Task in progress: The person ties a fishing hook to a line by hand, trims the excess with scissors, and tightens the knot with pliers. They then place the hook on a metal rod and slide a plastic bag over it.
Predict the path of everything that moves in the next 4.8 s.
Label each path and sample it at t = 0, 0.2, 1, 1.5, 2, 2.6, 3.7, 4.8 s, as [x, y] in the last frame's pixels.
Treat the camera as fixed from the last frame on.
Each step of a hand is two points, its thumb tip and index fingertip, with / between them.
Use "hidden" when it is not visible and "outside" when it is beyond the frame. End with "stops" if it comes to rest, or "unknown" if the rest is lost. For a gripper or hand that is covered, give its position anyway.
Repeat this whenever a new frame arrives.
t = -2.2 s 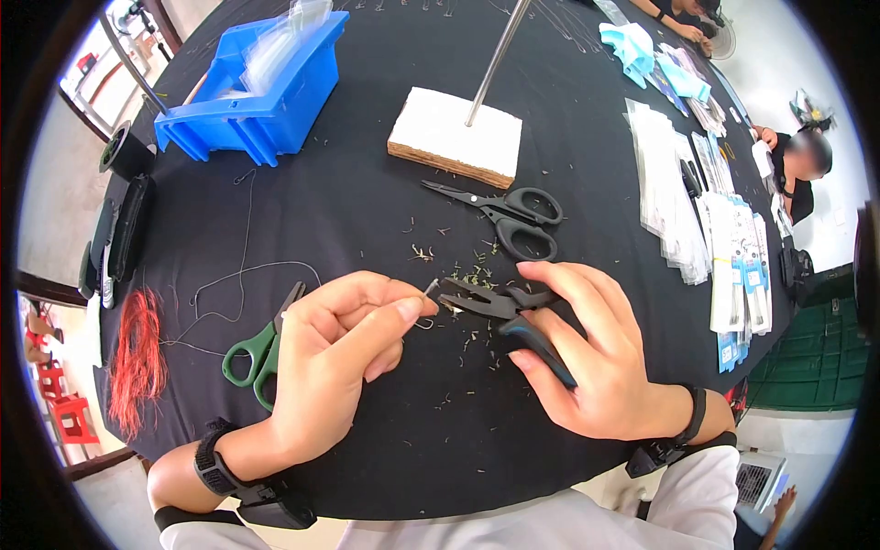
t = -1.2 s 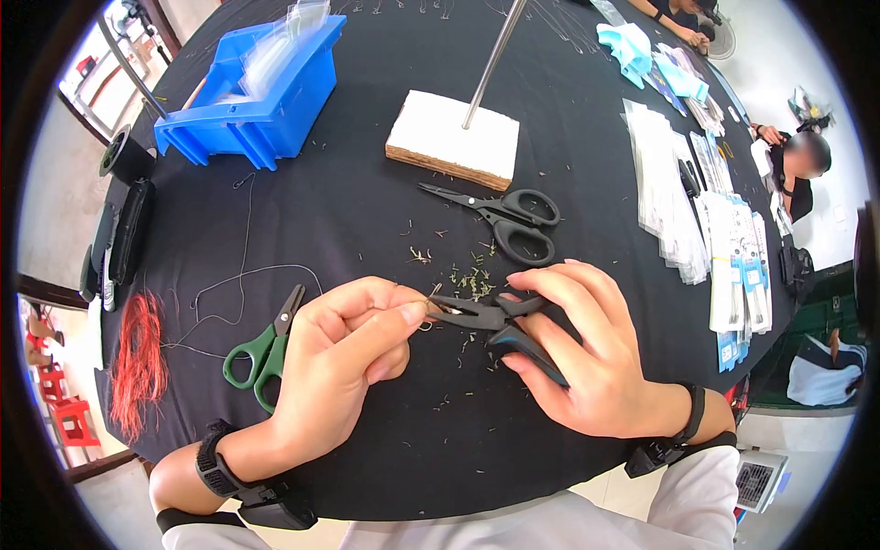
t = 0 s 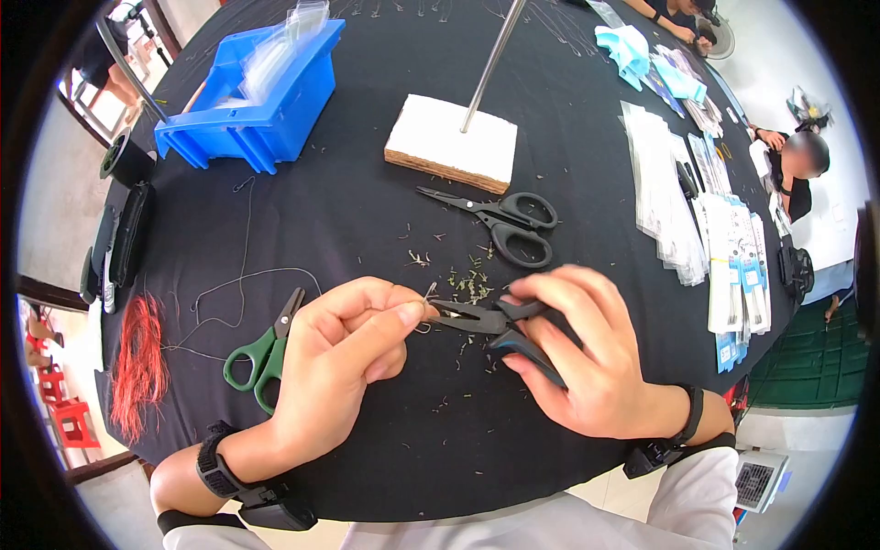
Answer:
black pliers with teal-trimmed handles: [500, 322] [500, 313] [499, 320] [500, 318] [511, 324] [512, 314] [505, 340] [511, 311]
small metal fishing hook: [425, 320] [424, 322] [431, 311] [433, 309] [439, 315] [440, 310] [434, 308] [429, 309]
short piece of fishing line: [430, 290] [429, 290] [433, 296] [433, 295] [400, 291] [401, 292] stops
left hand: [408, 302]/[424, 314] [408, 299]/[424, 317] [416, 316]/[429, 319] [415, 319]/[426, 318] [423, 328]/[435, 330] [424, 329]/[438, 327] [409, 323]/[420, 315] [408, 306]/[429, 327]
right hand: [517, 361]/[526, 325] [515, 353]/[526, 311] [516, 357]/[532, 326] [517, 356]/[532, 320] [517, 363]/[535, 341] [515, 357]/[520, 334] [515, 373]/[523, 373] [522, 356]/[527, 304]

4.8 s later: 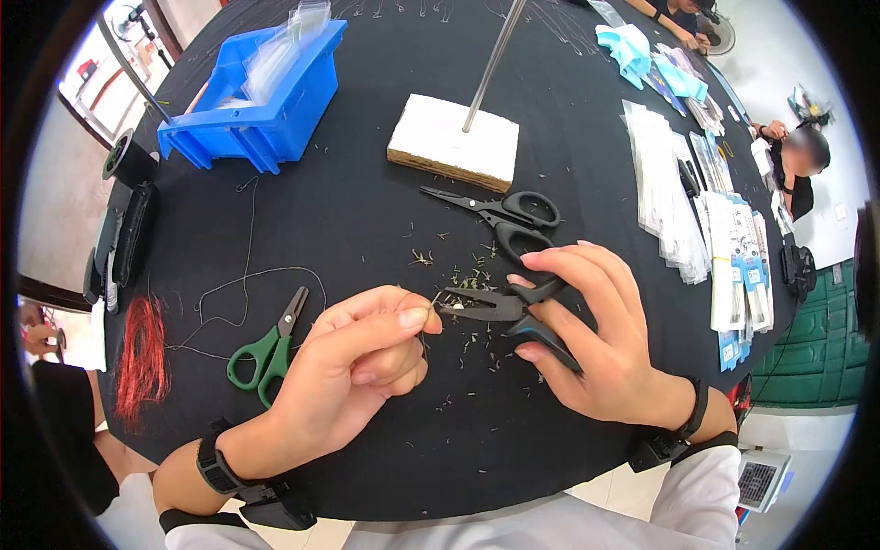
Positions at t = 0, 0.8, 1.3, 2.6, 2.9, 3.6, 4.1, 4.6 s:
black pliers with teal-trimmed handles: [514, 309] [522, 346] [511, 315] [514, 319] [513, 324] [524, 335] [521, 330] [520, 329]
small metal fishing hook: [433, 307] [448, 338] [448, 320] [440, 306] [438, 314] [450, 326] [449, 319] [448, 316]
short piece of fishing line: [401, 296] [428, 323] [424, 310] [412, 302] [413, 306] [414, 314] stops
left hand: [412, 304]/[433, 325] [441, 340]/[446, 362] [437, 326]/[445, 347] [423, 315]/[436, 335] unknown
right hand: [526, 355]/[530, 302] [514, 383]/[554, 354] [520, 358]/[538, 320] [520, 364]/[534, 320] [520, 366]/[543, 330] [527, 366]/[561, 349] [530, 352]/[561, 343] [524, 357]/[548, 343]

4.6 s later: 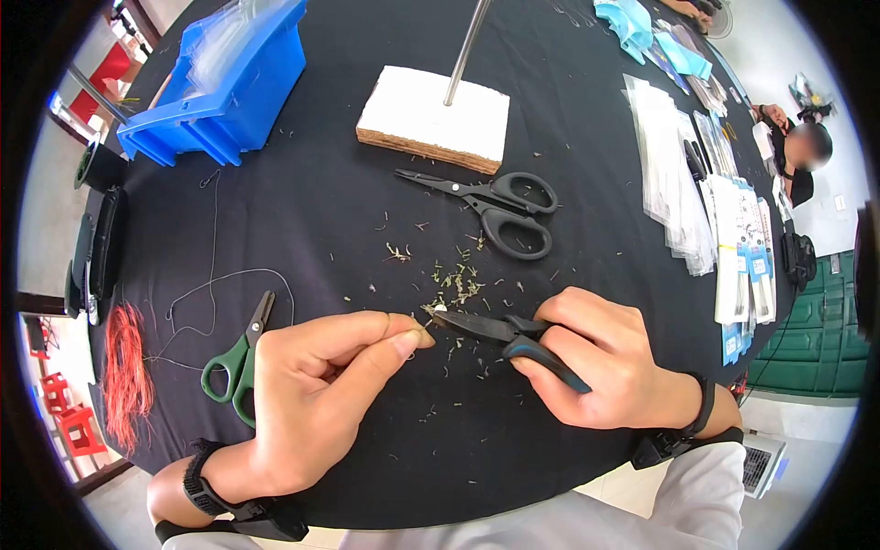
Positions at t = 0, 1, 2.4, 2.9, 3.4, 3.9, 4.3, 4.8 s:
black pliers with teal-trimmed handles: [512, 333] [490, 358] [484, 380] [479, 383] [483, 370] [492, 347] [500, 328] [480, 349]
small metal fishing hook: [428, 323] [477, 402] hidden hidden hidden [482, 398] [480, 407] [455, 383]
short piece of fishing line: [386, 323] [445, 384] hidden hidden hidden [450, 370] [450, 373] [402, 335]
left hand: [404, 334]/[419, 337] [449, 404]/[460, 392] [446, 399]/[469, 373] [444, 402]/[468, 381] [436, 395]/[460, 383] [451, 400]/[464, 382] [452, 403]/[456, 392] [419, 383]/[425, 366]
right hand: [516, 364]/[544, 350] [501, 409]/[497, 389] [498, 402]/[508, 385] [512, 408]/[511, 393] [512, 416]/[515, 391] [502, 406]/[499, 381] [500, 386]/[506, 361] [535, 246]/[551, 221]

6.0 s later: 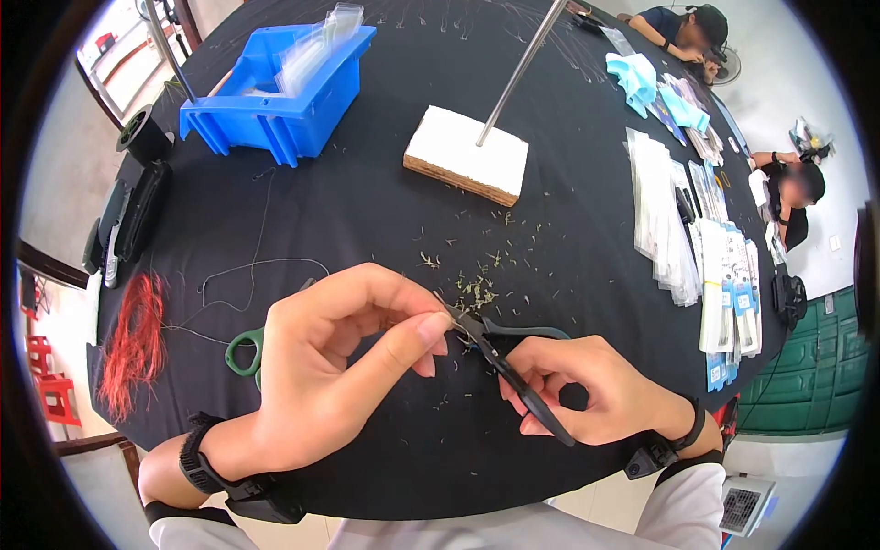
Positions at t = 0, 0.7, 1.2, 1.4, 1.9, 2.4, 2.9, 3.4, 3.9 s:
black scissors: [506, 368] [501, 360] [541, 234] stops
green-handled scissors: [252, 349] [252, 349] [252, 349] [252, 349] [252, 349] [265, 345] [278, 341] [287, 349] [426, 377]
small metal fishing hook: [457, 327] [454, 328] [451, 357] [435, 328] [454, 398] [470, 454] stops
short piece of fishing line: [401, 289] [399, 288] [431, 324] [443, 337] [469, 365] [465, 389] [451, 380] [465, 377] [495, 386]
left hand: [433, 316]/[432, 317] [428, 311]/[428, 316] [441, 340]/[440, 345] [445, 326]/[443, 337] [485, 415]/[482, 441] [421, 431]/[418, 439] [291, 333]/[267, 317] [319, 357]/[310, 324] [465, 396]/[461, 362]
right hand: [510, 426]/[519, 393] [517, 404]/[525, 388] [497, 365]/[488, 313] [458, 406]/[440, 371] [489, 373]/[483, 365] [537, 351]/[524, 332] [522, 338]/[519, 322] [523, 351]/[526, 339] [524, 387]/[522, 369]

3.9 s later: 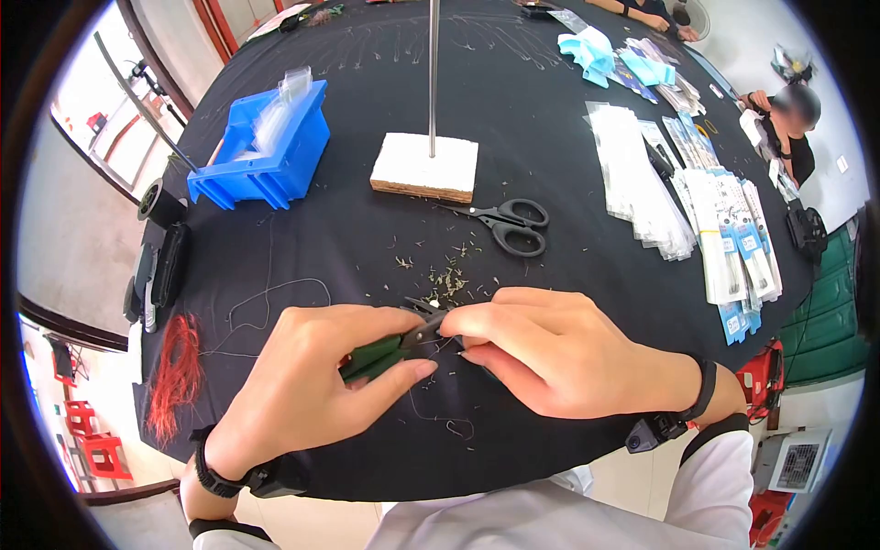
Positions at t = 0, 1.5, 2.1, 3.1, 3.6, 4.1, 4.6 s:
green-handled scissors: [389, 349] [447, 373] [391, 349] [399, 362] [400, 378] [402, 395] [407, 387]
short piece of fishing line: [443, 349] [431, 334] [452, 347] [452, 353] [446, 352] [450, 365] [451, 371]
left hand: [416, 359]/[410, 331] [450, 388]/[439, 364] [427, 349]/[434, 354] [435, 365]/[448, 373] [436, 379]/[436, 362] [456, 410]/[453, 398] [455, 395]/[459, 386]
right hand: [478, 352]/[455, 329] [492, 358]/[475, 338] [477, 348]/[468, 323] [471, 350]/[460, 335] [480, 379]/[458, 359] [475, 380]/[457, 346] [469, 376]/[458, 355]

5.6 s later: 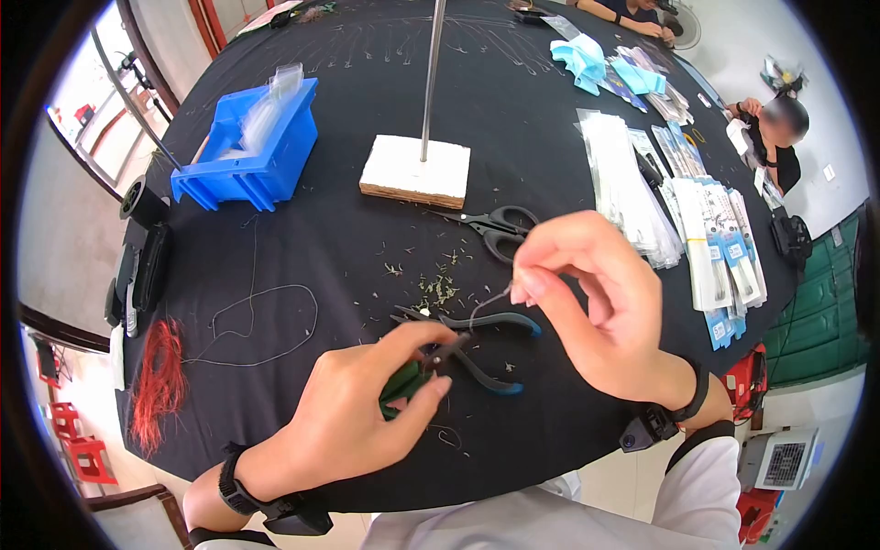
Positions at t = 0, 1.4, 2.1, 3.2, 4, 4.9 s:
green-handled scissors: [415, 371] [407, 382] [417, 382] [402, 372] [427, 421] [396, 382]
short piece of fishing line: [484, 302] [463, 346] [443, 386] [455, 367] [439, 366] [444, 358]
left hand: [429, 387]/[437, 332] [396, 324]/[436, 380] [414, 341]/[445, 377] [381, 318]/[430, 370] [454, 387]/[458, 413] [424, 360]/[436, 361]
right hand: [532, 275]/[522, 255] [507, 335]/[493, 333] [473, 386]/[467, 375] [487, 373]/[490, 371] [485, 365]/[491, 365] [470, 361]/[472, 355]

